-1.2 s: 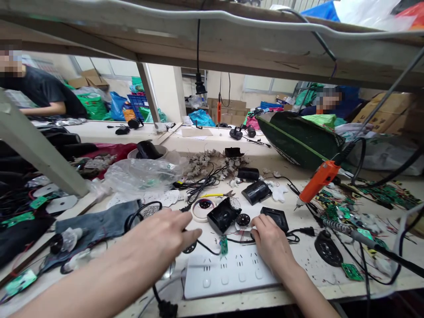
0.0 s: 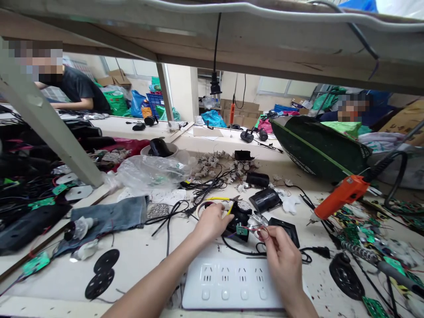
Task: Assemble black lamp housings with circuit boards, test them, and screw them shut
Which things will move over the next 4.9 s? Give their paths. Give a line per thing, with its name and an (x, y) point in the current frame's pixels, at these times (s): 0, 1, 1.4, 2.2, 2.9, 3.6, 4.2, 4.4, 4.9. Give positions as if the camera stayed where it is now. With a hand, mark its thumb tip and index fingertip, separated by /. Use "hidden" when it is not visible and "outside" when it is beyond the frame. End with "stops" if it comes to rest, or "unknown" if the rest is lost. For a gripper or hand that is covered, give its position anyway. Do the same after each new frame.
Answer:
black lamp housing: (237, 216) (232, 204) (189, 235) (178, 262) (178, 276) (178, 276) (179, 279) (180, 279) (185, 274)
green circuit board with wired motor module: (242, 231) (245, 251) (244, 249) (213, 280) (207, 279) (210, 278) (210, 278) (210, 277) (214, 272)
left hand: (231, 217)/(226, 212) (225, 200)/(224, 200) (184, 238)/(190, 227) (162, 245)/(179, 237) (174, 240)/(197, 253) (175, 239)/(199, 252) (175, 240)/(198, 254) (176, 241)/(198, 255) (178, 240)/(202, 251)
right hand: (267, 233)/(263, 239) (279, 261)/(273, 258) (269, 250)/(268, 251) (206, 244)/(214, 249) (193, 249)/(207, 249) (199, 252)/(206, 257) (199, 257)/(203, 262) (199, 258)/(203, 262) (202, 254)/(205, 259)

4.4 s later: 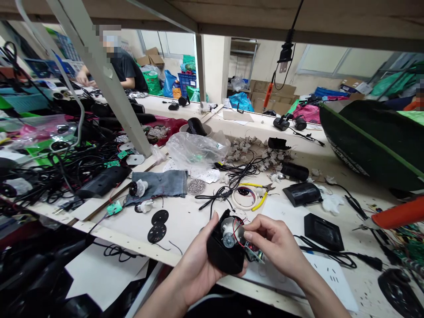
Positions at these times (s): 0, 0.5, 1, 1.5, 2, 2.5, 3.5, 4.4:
black lamp housing: (225, 246) (229, 243) (228, 240) (226, 241) (228, 241) (227, 236) (252, 210) (293, 219)
green circuit board with wired motor module: (254, 252) (257, 248) (251, 243) (260, 233) (262, 236) (251, 233) (266, 243) (274, 250)
left hand: (219, 213)/(241, 230) (222, 213)/(243, 227) (221, 211)/(239, 223) (219, 214)/(236, 224) (222, 214)/(238, 223) (221, 216)/(234, 221) (249, 208)/(247, 190) (285, 216)/(296, 203)
right hand: (243, 233)/(244, 237) (245, 229)/(246, 235) (246, 238)/(239, 230) (252, 234)/(240, 230) (251, 234)/(245, 237) (260, 235)/(245, 239) (271, 244)/(260, 245) (295, 223)/(294, 203)

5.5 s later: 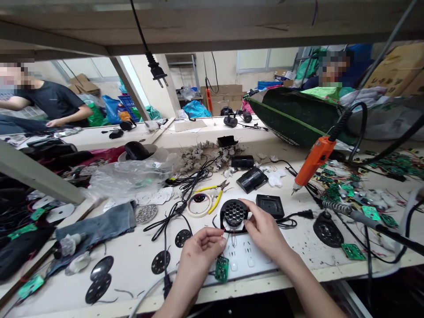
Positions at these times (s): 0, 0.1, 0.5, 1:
left hand: (228, 239)/(223, 233) (230, 242)/(226, 238) (230, 240)/(227, 245) (230, 244)/(232, 249)
right hand: (249, 221)/(238, 201) (249, 221)/(239, 202) (254, 226)/(251, 224) (233, 246)/(235, 244)

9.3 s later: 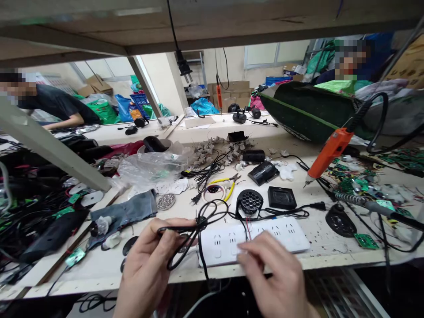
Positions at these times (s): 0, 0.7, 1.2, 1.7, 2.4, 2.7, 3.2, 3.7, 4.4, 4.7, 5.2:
bundled black power cord with plug: (197, 227) (227, 246) (236, 261) (239, 258) (246, 256) (248, 252) (256, 247) (263, 245) (266, 242) (264, 242) (263, 245)
left hand: (177, 228)/(177, 237) (219, 252)/(215, 249) (206, 271)/(201, 264) (227, 258)/(229, 254) (251, 269)/(235, 257) (249, 263)/(236, 254) (258, 255)/(250, 246) (264, 255)/(256, 245) (252, 248)/(258, 254) (251, 248)/(255, 250) (256, 252)/(258, 251)
right hand: (235, 255)/(232, 249) (244, 235)/(240, 223) (256, 242)/(253, 237) (248, 243)/(249, 241) (247, 227)/(252, 237) (254, 220)/(256, 230) (283, 259)/(262, 246) (279, 254)/(270, 259) (267, 250)/(259, 266) (260, 248)/(259, 269) (267, 260)/(263, 269)

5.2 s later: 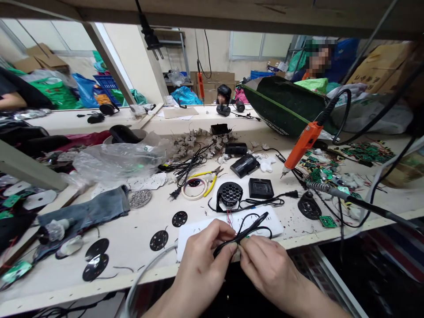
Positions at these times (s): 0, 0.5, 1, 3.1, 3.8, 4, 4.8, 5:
bundled black power cord with plug: (241, 236) (242, 236) (255, 243) (292, 258) (268, 221) (270, 218) (270, 210) (269, 211)
left hand: (234, 243)/(235, 242) (241, 243)/(232, 235) (247, 245)/(251, 247) (298, 315)/(288, 257) (210, 244)/(211, 247) (207, 246)/(205, 218) (208, 258)/(211, 217) (206, 256)/(210, 217)
right hand: (244, 249)/(240, 258) (245, 245)/(243, 257) (256, 249)/(252, 256) (276, 210)/(271, 214) (274, 214)/(269, 220) (273, 213)/(269, 217) (269, 215)/(268, 216) (269, 216)/(269, 216)

